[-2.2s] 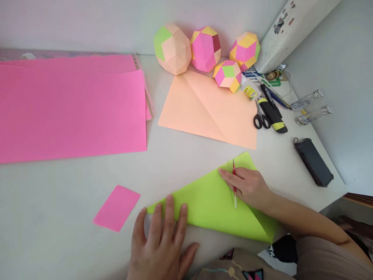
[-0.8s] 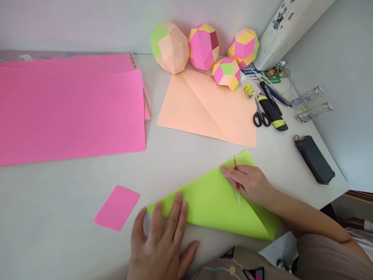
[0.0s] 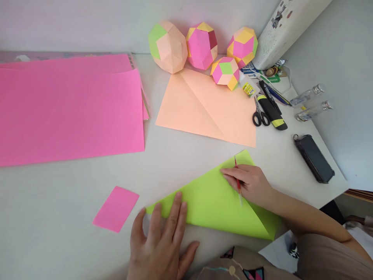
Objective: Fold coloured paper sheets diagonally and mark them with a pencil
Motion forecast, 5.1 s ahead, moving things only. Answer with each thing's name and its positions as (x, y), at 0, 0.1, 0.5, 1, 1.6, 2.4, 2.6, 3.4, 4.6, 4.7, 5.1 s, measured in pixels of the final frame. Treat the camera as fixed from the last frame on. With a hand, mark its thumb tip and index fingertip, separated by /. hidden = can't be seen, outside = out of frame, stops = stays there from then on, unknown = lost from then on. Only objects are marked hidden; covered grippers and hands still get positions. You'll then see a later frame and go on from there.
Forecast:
lime green paper sheet: (217, 201) (217, 201) (216, 201) (218, 203) (217, 201) (223, 203) (223, 200) (220, 200) (227, 206) stops
red and white pencil: (238, 181) (238, 181) (235, 184) (234, 185) (235, 182) (232, 181) (231, 180) (227, 180) (228, 178) stops
left hand: (200, 236)/(188, 201) (200, 236)/(188, 201) (199, 237)/(188, 200) (199, 236)/(184, 202) (197, 237)/(179, 203) (203, 242)/(191, 216) (209, 246)/(197, 220) (242, 269)/(234, 238) (174, 217)/(163, 221) (169, 214)/(156, 221) (164, 215)/(139, 219)
right hand: (229, 174)/(221, 175) (228, 175)/(221, 175) (233, 176)/(220, 175) (232, 176)/(220, 177) (231, 175)/(220, 174) (231, 178)/(225, 184) (231, 178)/(224, 183) (230, 181)/(226, 186) (232, 179)/(226, 184) stops

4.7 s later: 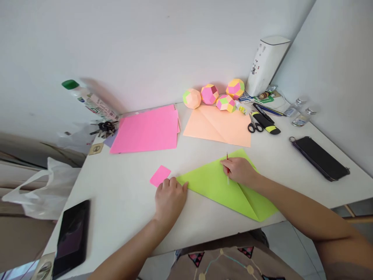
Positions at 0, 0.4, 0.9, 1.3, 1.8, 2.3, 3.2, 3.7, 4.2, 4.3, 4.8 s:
lime green paper sheet: (225, 186) (222, 184) (222, 185) (222, 183) (220, 190) (225, 179) (227, 183) (222, 181) (216, 180) (214, 179) (232, 184)
red and white pencil: (228, 169) (228, 168) (229, 169) (229, 169) (210, 171) (192, 179) (262, 220) (234, 192) (226, 192) (226, 192) (240, 153)
left hand: (184, 182)/(177, 189) (182, 184)/(168, 186) (187, 189)/(183, 180) (178, 187)/(179, 183) (175, 192)/(177, 182) (175, 191)/(177, 183) (195, 190)/(176, 194) (194, 188)/(176, 190) (197, 188)/(187, 178) (201, 188)/(199, 174) (223, 182)/(216, 169)
right hand: (231, 169)/(226, 173) (229, 167)/(224, 171) (229, 167)/(223, 170) (226, 165)/(222, 168) (203, 170)/(202, 169) (192, 182)/(190, 178) (257, 216)/(251, 209) (227, 200)/(222, 185) (218, 197)/(214, 181) (218, 197)/(214, 181) (226, 151)/(225, 161)

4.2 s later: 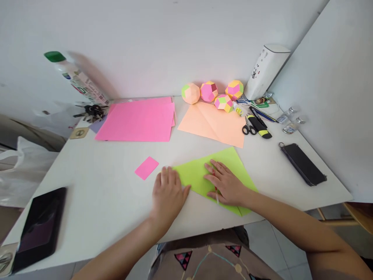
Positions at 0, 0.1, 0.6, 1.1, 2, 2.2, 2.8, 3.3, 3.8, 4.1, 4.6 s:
lime green paper sheet: (207, 177) (205, 176) (222, 182) (222, 178) (221, 177) (221, 177) (219, 172) (209, 167) (210, 166) stops
red and white pencil: (216, 189) (216, 189) (233, 152) (227, 149) (227, 151) (227, 151) (232, 139) (231, 154) (242, 175) (238, 198) (238, 199)
left hand: (187, 183)/(177, 173) (191, 184)/(191, 170) (213, 179)/(208, 166) (215, 182)/(213, 162) (217, 183)/(214, 161) (217, 183)/(214, 161) (214, 181)/(212, 159) (203, 172)/(205, 165) (218, 194)/(207, 165) stops
right hand: (207, 194)/(205, 178) (207, 194)/(205, 178) (220, 149)/(218, 159) (215, 149)/(218, 153) (215, 149)/(220, 153) (215, 149)/(220, 153) (221, 138)/(226, 142) (216, 157)/(218, 158) (226, 178)/(228, 177) (228, 201)/(229, 203) (228, 199)/(229, 202)

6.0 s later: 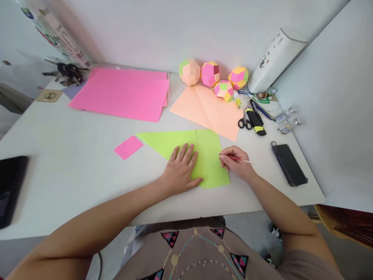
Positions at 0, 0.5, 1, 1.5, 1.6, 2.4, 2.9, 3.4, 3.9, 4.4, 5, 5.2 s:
lime green paper sheet: (199, 154) (196, 162) (195, 164) (195, 163) (196, 164) (197, 163) (195, 163) (192, 165) (189, 168) (189, 168) (182, 165) (182, 165)
red and white pencil: (235, 159) (236, 161) (239, 157) (240, 158) (231, 165) (227, 162) (222, 169) (213, 181) (212, 183) (208, 180) (214, 170) (209, 169)
left hand: (201, 178)/(197, 154) (186, 144)/(183, 132) (187, 150)/(182, 136) (187, 150)/(184, 134) (187, 150)/(184, 135) (188, 151)/(184, 136) (187, 151)/(185, 137) (182, 138)/(183, 136) (182, 138)/(184, 137) (174, 144)/(184, 130) (132, 167)/(135, 172) (122, 148)/(130, 146)
right hand: (221, 158)/(222, 158) (222, 158)/(219, 160) (237, 151)/(229, 150) (227, 158)/(223, 149) (218, 166)/(215, 153) (216, 162)/(211, 154) (212, 160)/(206, 158) (201, 174)/(196, 174) (201, 176)/(196, 179) (203, 177)/(198, 179) (207, 165)/(201, 165) (200, 163)/(195, 163)

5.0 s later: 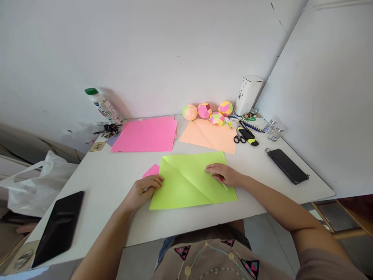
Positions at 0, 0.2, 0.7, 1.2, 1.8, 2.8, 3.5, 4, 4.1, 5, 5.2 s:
lime green paper sheet: (194, 180) (194, 180) (194, 181) (191, 185) (192, 185) (206, 195) (206, 188) stops
red and white pencil: (221, 180) (216, 178) (193, 192) (192, 193) (193, 193) (212, 200) (192, 164) (187, 168) (188, 170) stops
small pink paper piece: (152, 172) (151, 174) (145, 172) (138, 174) (169, 165) (190, 176) (187, 171) (181, 168) (181, 169) (179, 169) (178, 169)
left hand: (158, 186)/(159, 191) (149, 173)/(152, 172) (145, 170)/(139, 170) (138, 172)/(131, 175) (165, 161)/(167, 163) (191, 199)/(192, 180) (189, 190)/(190, 173) (190, 193)/(183, 173) (191, 194)/(183, 173) (191, 195)/(181, 172) (191, 193)/(180, 172)
right hand: (214, 176)/(209, 177) (207, 174)/(203, 175) (184, 195)/(179, 185) (184, 197)/(179, 187) (184, 197)/(179, 186) (203, 203)/(197, 195) (183, 162)/(181, 165) (181, 170)/(175, 169) (181, 172)/(176, 171) stops

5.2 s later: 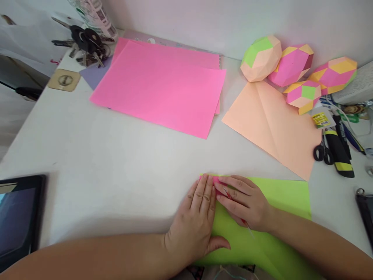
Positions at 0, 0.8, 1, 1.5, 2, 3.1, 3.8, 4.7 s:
red and white pencil: (241, 216) (237, 211) (238, 211) (237, 210) (237, 210) (236, 209) (244, 209) (256, 192)
left hand: (233, 243)/(216, 187) (234, 245)/(217, 190) (233, 245)/(217, 190) (234, 243)/(216, 190) (234, 243)/(216, 190) (222, 228)/(210, 204) (225, 228)/(221, 193) (224, 237)/(227, 192)
right hand: (226, 204)/(216, 200) (227, 202)/(218, 198) (226, 202)/(218, 198) (225, 201)/(217, 199) (225, 201)/(218, 198) (225, 199)/(218, 198) (229, 196)/(223, 196) (234, 181)/(239, 187)

